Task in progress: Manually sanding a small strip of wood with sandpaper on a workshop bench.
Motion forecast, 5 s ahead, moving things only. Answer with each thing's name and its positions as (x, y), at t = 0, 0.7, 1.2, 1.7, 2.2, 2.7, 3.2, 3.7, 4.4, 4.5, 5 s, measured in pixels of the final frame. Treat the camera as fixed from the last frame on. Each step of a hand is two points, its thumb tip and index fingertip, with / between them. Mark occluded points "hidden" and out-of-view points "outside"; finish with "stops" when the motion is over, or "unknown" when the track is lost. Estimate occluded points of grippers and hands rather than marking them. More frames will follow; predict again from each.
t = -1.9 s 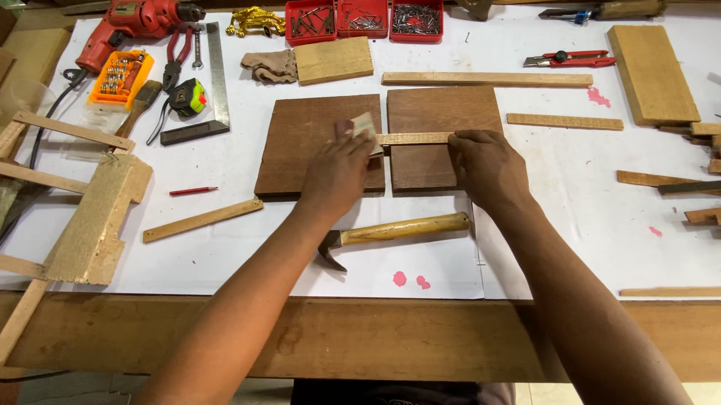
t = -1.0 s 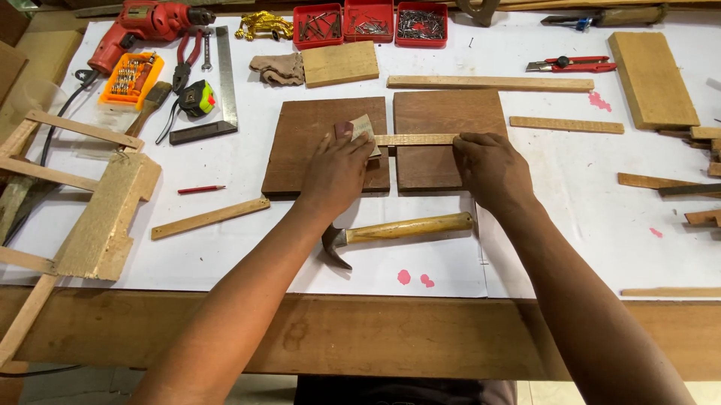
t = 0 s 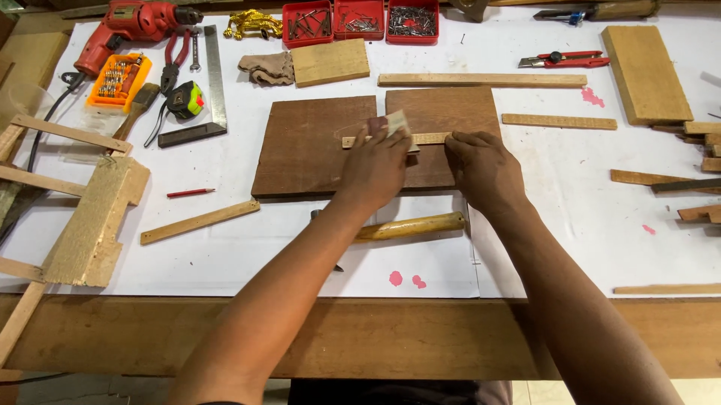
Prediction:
short pale wooden strip: (399, 139) (403, 143) (391, 144) (393, 142) (387, 142) (392, 141) (391, 140) (391, 142) (393, 143) (391, 143) (372, 128)
folded sandpaper: (391, 129) (381, 133) (409, 118) (382, 137) (434, 135) (432, 138) (386, 136) (439, 134) (444, 157) (436, 164) (443, 175)
left hand: (402, 157)/(408, 136) (389, 164)/(400, 143) (405, 166)/(409, 146) (365, 172)/(364, 141) (368, 173)/(362, 146) (356, 171)/(359, 143) (356, 173)/(360, 144) (355, 171)/(360, 146) (361, 155)/(356, 144) (358, 148)/(353, 138) (346, 130)/(344, 127)
right hand: (449, 153)/(448, 140) (456, 152)/(450, 136) (412, 146)/(400, 117) (382, 167)/(377, 142) (410, 166)/(427, 144) (413, 171)/(426, 147) (371, 166)/(376, 144) (412, 166)/(426, 142) (435, 182)/(442, 158) (424, 162)/(425, 142) (397, 132)/(400, 124)

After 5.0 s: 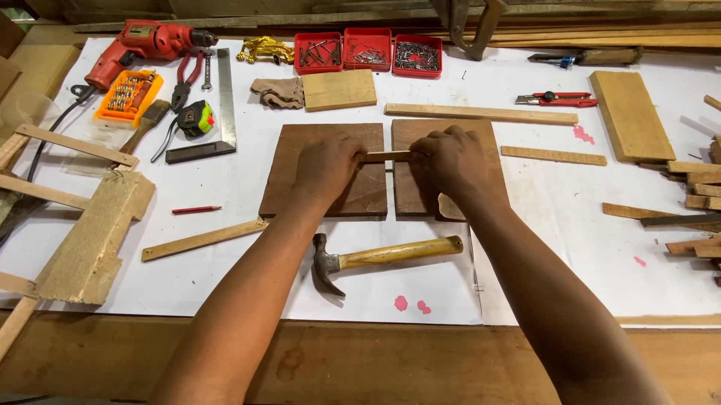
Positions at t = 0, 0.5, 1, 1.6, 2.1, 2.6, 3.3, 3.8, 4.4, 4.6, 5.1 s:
short pale wooden strip: (388, 156) (400, 145) (383, 166) (526, 160) (554, 172) (535, 166) (564, 165) stops
pale wooden strip with end holes: (204, 240) (204, 240) (204, 240) (204, 240) (204, 240) (204, 240) (204, 240) (204, 240) (193, 238) (186, 234) (282, 167)
folded sandpaper: (448, 205) (448, 205) (448, 205) (448, 205) (448, 205) (448, 205) (446, 199) (430, 187) stops
left hand: (364, 157)/(361, 154) (364, 146)/(359, 140) (361, 175)/(354, 163) (511, 167)/(506, 154) (546, 164)/(539, 159) (532, 170)/(525, 156) (387, 182)/(363, 147) (303, 193)/(276, 161) (156, 244)/(159, 241) (149, 243)/(152, 237) (264, 177)/(260, 163)
right hand: (412, 162)/(414, 154) (431, 151)/(429, 138) (427, 173)/(423, 156) (589, 164)/(585, 156) (615, 174)/(612, 169) (581, 173)/(583, 164) (456, 191)/(469, 169) (315, 188)/(321, 149) (190, 238)/(195, 230) (189, 237)/(192, 231) (302, 169)/(301, 160)

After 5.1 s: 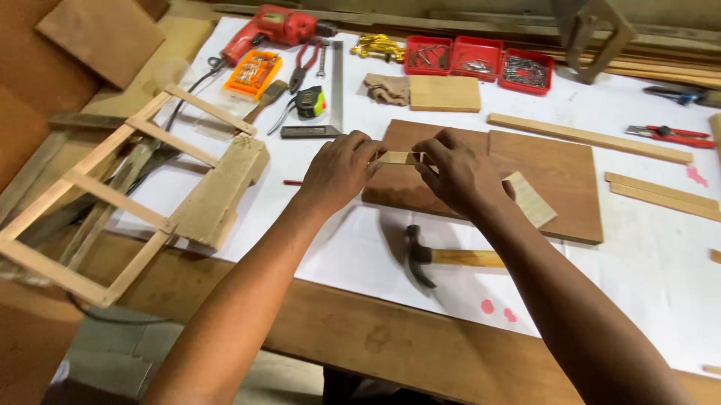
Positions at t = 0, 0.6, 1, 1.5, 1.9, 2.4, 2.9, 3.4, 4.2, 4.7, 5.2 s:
pale wooden strip with end holes: (395, 158) (497, 155) (517, 157) (514, 158) (520, 165) (517, 170) (521, 168) (520, 168) stops
folded sandpaper: (527, 201) (527, 201) (515, 198) (537, 185) (507, 167) (533, 172) (545, 170) (489, 173) (545, 165) (490, 172) (518, 167)
left hand: (381, 164)/(380, 151) (472, 156)/(472, 151) (515, 188)/(511, 176) (498, 168)/(498, 151) (493, 172)/(493, 159) (489, 176)/(483, 158) (490, 174)/(483, 166) (478, 175)/(476, 164) (476, 176)/(471, 164) stops
right hand: (418, 162)/(419, 154) (519, 162)/(520, 160) (526, 206)/(536, 183) (555, 198)/(543, 171) (512, 186)/(517, 160) (534, 189)/(539, 167) (549, 196)/(557, 170) (500, 190)/(504, 172) (543, 179)/(550, 177) (500, 186)/(505, 168) (522, 179)/(520, 167)

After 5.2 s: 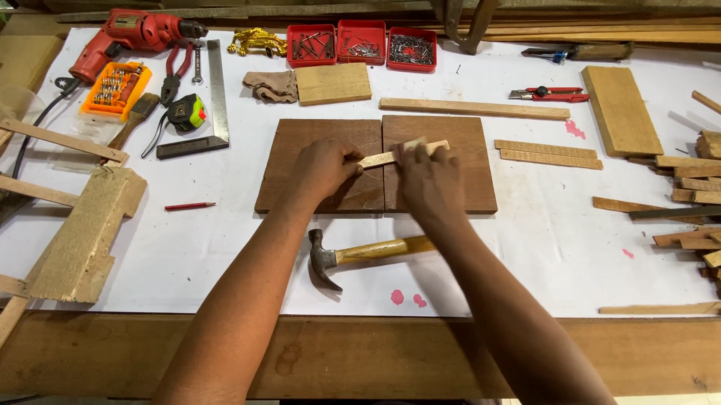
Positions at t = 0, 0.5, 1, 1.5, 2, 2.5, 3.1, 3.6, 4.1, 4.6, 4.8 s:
folded sandpaper: (410, 151) (430, 145) (389, 157) (388, 158) (385, 175) (366, 165) (397, 166) (376, 161) (340, 165) (394, 164) (335, 161)
left hand: (363, 170)/(358, 156) (364, 169)/(358, 158) (364, 170)/(359, 158) (362, 168)/(359, 155) (390, 173)/(380, 142) (397, 192)/(375, 150) (429, 199)/(408, 152) (405, 195)/(384, 153) (364, 193)/(348, 151) (418, 192)/(408, 150) (359, 188)/(345, 147)
right hand: (407, 165)/(407, 152) (428, 160)/(436, 151) (390, 171)/(398, 160) (383, 176)/(393, 157) (424, 167)/(424, 155) (422, 169)/(422, 159) (424, 171)/(423, 158) (423, 171)/(423, 160) (424, 171)/(423, 159) (429, 175)/(426, 159) (425, 170)/(426, 160)

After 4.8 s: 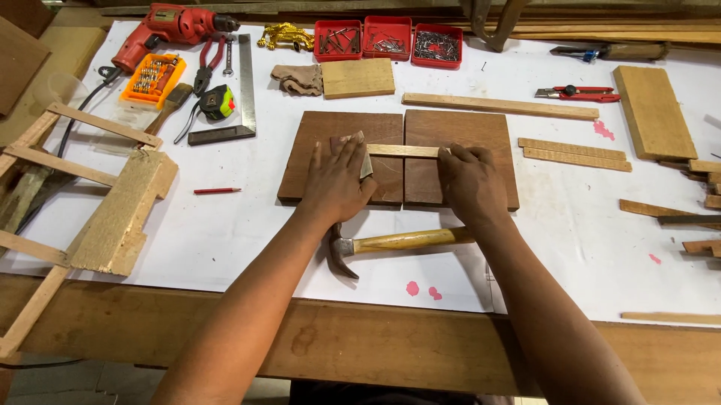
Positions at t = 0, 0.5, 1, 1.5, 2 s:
folded sandpaper: (351, 151) (422, 152) (386, 152) (360, 158) (406, 156)
left hand: (373, 178)/(362, 138) (443, 187)/(434, 142) (415, 183)/(396, 142) (382, 187)/(368, 146) (431, 181)/(422, 148)

